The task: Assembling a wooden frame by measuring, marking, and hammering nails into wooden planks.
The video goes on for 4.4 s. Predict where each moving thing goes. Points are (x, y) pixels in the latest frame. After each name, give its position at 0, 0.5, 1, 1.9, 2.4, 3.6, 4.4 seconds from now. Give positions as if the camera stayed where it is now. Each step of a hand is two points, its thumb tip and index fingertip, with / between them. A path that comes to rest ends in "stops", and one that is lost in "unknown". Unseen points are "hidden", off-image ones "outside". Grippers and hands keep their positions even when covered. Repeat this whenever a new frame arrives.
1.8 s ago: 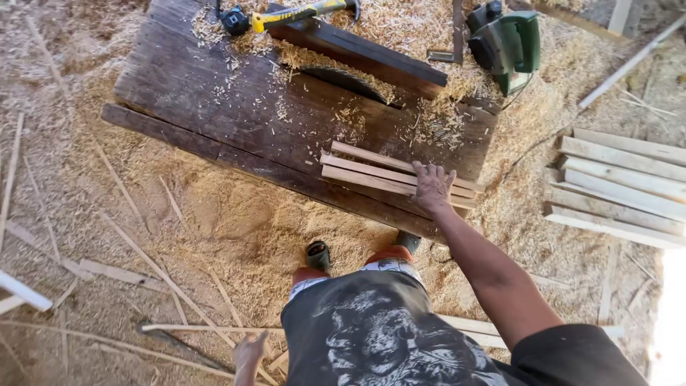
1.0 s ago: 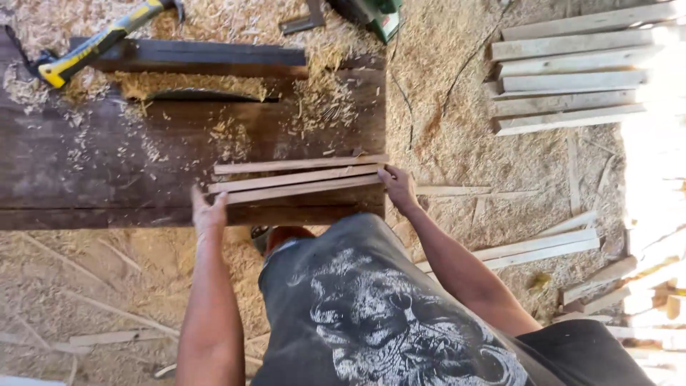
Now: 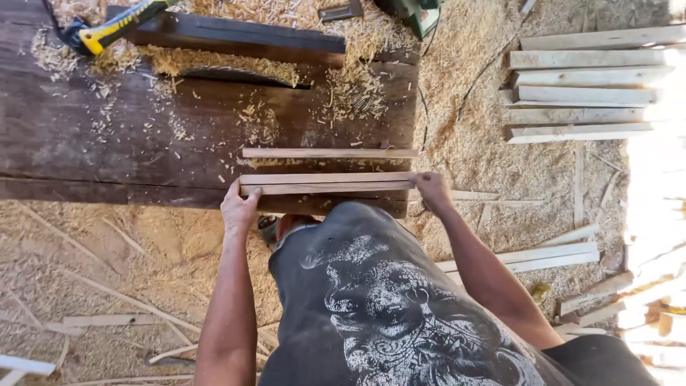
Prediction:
light wooden strip: (327, 178) (331, 175) (331, 175) (334, 177) (325, 154) (321, 164) (330, 163)
light wooden strip: (327, 188) (331, 185) (331, 185) (334, 186) (326, 163) (321, 173) (331, 172)
light wooden strip: (329, 153) (331, 140) (330, 210) (331, 197) (328, 174) (321, 183) (332, 181)
left hand: (258, 190)/(237, 178) (246, 151)/(243, 137) (261, 227)/(250, 215) (258, 178)/(239, 177) (251, 161)/(243, 167) (242, 162)/(234, 169) (289, 168)/(259, 143)
right hand: (411, 178)/(414, 182) (407, 136)/(407, 135) (406, 207)/(410, 206) (407, 192)/(412, 175) (410, 133)/(408, 145) (420, 132)/(404, 145) (454, 136)/(437, 149)

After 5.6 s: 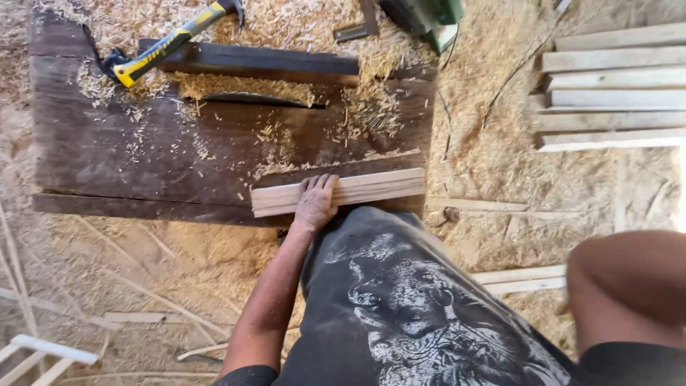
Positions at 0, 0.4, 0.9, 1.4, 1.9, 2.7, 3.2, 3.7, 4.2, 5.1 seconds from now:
light wooden strip: (338, 183) (360, 189) (344, 161) stops
light wooden strip: (339, 193) (362, 199) (344, 171) stops
light wooden strip: (340, 202) (363, 207) (344, 180) stops
metal try square: (368, 20) (368, 20) (368, 20) outside (269, 172) (391, 135) (394, 132) (394, 132) (385, 135) (385, 134)
pencil: hidden hidden hidden hidden (386, 165) (499, 214) (488, 212) (459, 181) (426, 156) (423, 155)
left hand: (336, 207)/(335, 176) (330, 227)/(297, 201) (287, 297)/(258, 299) (260, 261)/(249, 257) (283, 189)/(311, 186) (390, 144)/(394, 131) (390, 144)/(396, 131) (386, 146)/(393, 133) stops
right hand: (681, 110)/(671, 102) (396, 60)/(404, 66) (380, 42)/(385, 41) (394, 6)/(392, 2) (373, 186)/(384, 203) (514, 212)/(504, 216) (506, 210)/(487, 207) (451, 176)/(447, 172) (413, 150)/(416, 149) (410, 150)/(414, 152)

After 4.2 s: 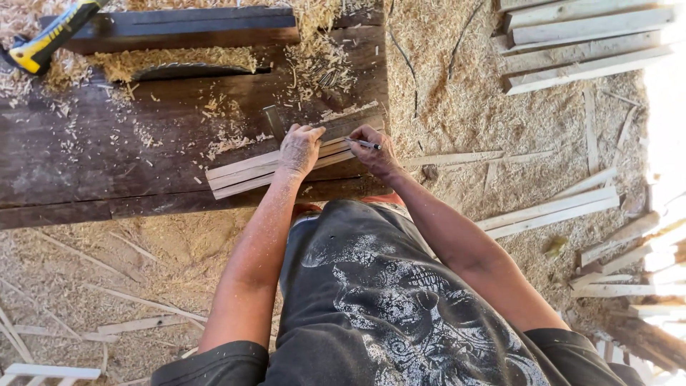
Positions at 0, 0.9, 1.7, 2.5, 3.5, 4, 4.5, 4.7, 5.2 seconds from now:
metal try square: (319, 129) (318, 128) (304, 134) (327, 125) (330, 125) (326, 123) (324, 122) (323, 122) (322, 128)
pencil: (363, 144) (362, 142) (345, 168) (352, 159) (377, 126) (374, 164) (365, 152) (360, 144) (381, 168)
left hand: (318, 141)/(323, 129) (319, 141)/(323, 129) (312, 139)/(308, 141) (326, 182)/(331, 137) (329, 177)/(334, 139) (326, 173)/(333, 137) (328, 175)/(331, 142) stops
right hand: (349, 141)/(353, 138) (347, 141)/(352, 141) (330, 175)/(330, 179) (338, 164)/(337, 165) (366, 119)/(361, 124) (362, 163)/(363, 172) (350, 146)/(349, 138) (348, 141)/(343, 135) (368, 168)/(367, 173)

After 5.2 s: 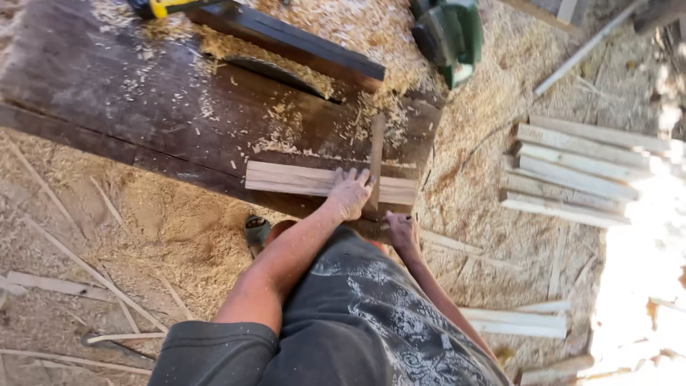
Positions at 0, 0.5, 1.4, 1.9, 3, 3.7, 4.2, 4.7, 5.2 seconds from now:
light wooden strip: (331, 175) (345, 174) (345, 195) (349, 194) (349, 198) (348, 195) (344, 196) (301, 157) (263, 129)
light wooden strip: (330, 184) (343, 184) (339, 204) hidden hidden (339, 187) (335, 189) stops
light wooden strip: (329, 193) (342, 194) (339, 212) hidden hidden hidden hidden (334, 199) hidden
metal try square: (376, 163) (430, 189) (394, 195) (371, 173) (386, 175) (394, 171) (391, 171) (477, 228) (392, 187)
pencil: (401, 219) hidden hidden (378, 226) (380, 225) (405, 212) (385, 221) (464, 272) (425, 253)
left hand: (357, 207)/(374, 179) (340, 213)/(357, 159) (344, 214)/(351, 190) (351, 209)/(363, 186) (360, 224)/(383, 200) (363, 222)/(386, 198) (361, 220)/(384, 196) (283, 174)/(286, 148) (332, 190)/(342, 166)
right hand: (390, 214)/(386, 218) (432, 224)/(422, 220) (396, 235)/(391, 235) (368, 216)/(364, 217) (372, 216)/(368, 215) (405, 205)/(402, 199) (387, 213)/(381, 220) (461, 261)/(453, 256) (384, 224)/(378, 225)

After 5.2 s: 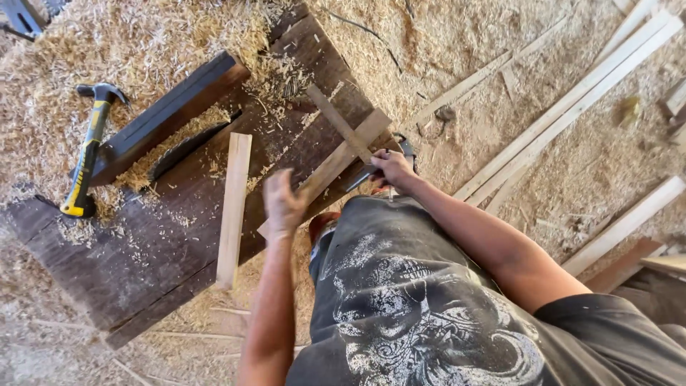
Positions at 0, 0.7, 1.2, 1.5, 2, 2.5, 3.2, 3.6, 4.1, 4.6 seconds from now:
light wooden strip: (325, 174) (326, 173) (327, 172) (327, 170) (326, 173) (320, 176) (320, 175) (322, 173) (316, 170) (212, 208)
metal try square: (343, 127) (332, 128) (333, 126) (333, 123) (331, 125) (327, 122) (321, 118) (326, 121) (410, 60) (396, 90)
pencil: (420, 140) (373, 166) (373, 166) (373, 165) (373, 169) (382, 128) (365, 138) (380, 140) (435, 119) (433, 147)
left hand: (306, 188)/(290, 168) (367, 176)/(351, 146) (362, 174)/(353, 144) (359, 175)/(352, 144) (359, 174)/(351, 144) (352, 177)/(348, 144) (351, 175)/(345, 142) (349, 175)/(345, 144) (316, 193)/(298, 170) (237, 210)/(206, 196)
right hand: (372, 156)/(370, 161) (357, 164)/(355, 167) (357, 162)/(357, 168) (357, 161)/(358, 166) (356, 162)/(355, 165) (367, 123)/(363, 127) (358, 138)/(355, 132) (368, 134)/(373, 147) (427, 109)/(419, 114) (423, 132)/(418, 130)

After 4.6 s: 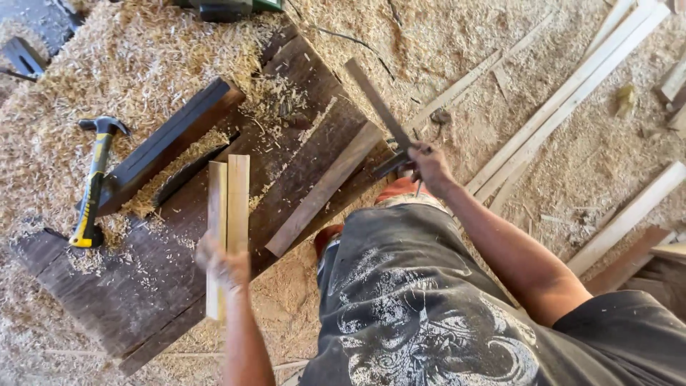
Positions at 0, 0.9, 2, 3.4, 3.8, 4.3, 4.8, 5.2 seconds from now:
light wooden strip: (217, 240) (227, 260) stops
light wooden strip: (324, 189) (337, 175) (345, 181) (336, 192) (336, 186) (341, 189) (340, 188) (331, 194)
metal try square: (381, 107) (328, 153) (328, 155) (325, 150) (328, 131) (326, 136) (328, 135) (307, 85)
pencil: (423, 158) (373, 176) (372, 177) (378, 159) (378, 153) (377, 145) (391, 141) hidden
left hand: (241, 240)/(210, 230) (331, 220)/(310, 196) (352, 202)/(345, 162) (355, 200)/(346, 163) (364, 181)/(351, 151) (360, 170)/(353, 152) (362, 178)/(351, 151) (330, 225)/(307, 212)
right hand: (412, 145)/(407, 142) (358, 179)/(356, 172) (358, 174)/(359, 177) (367, 155)/(379, 178) (365, 140)/(359, 136) (374, 138)/(371, 142) (375, 145)/(389, 150) (350, 95)/(354, 100)

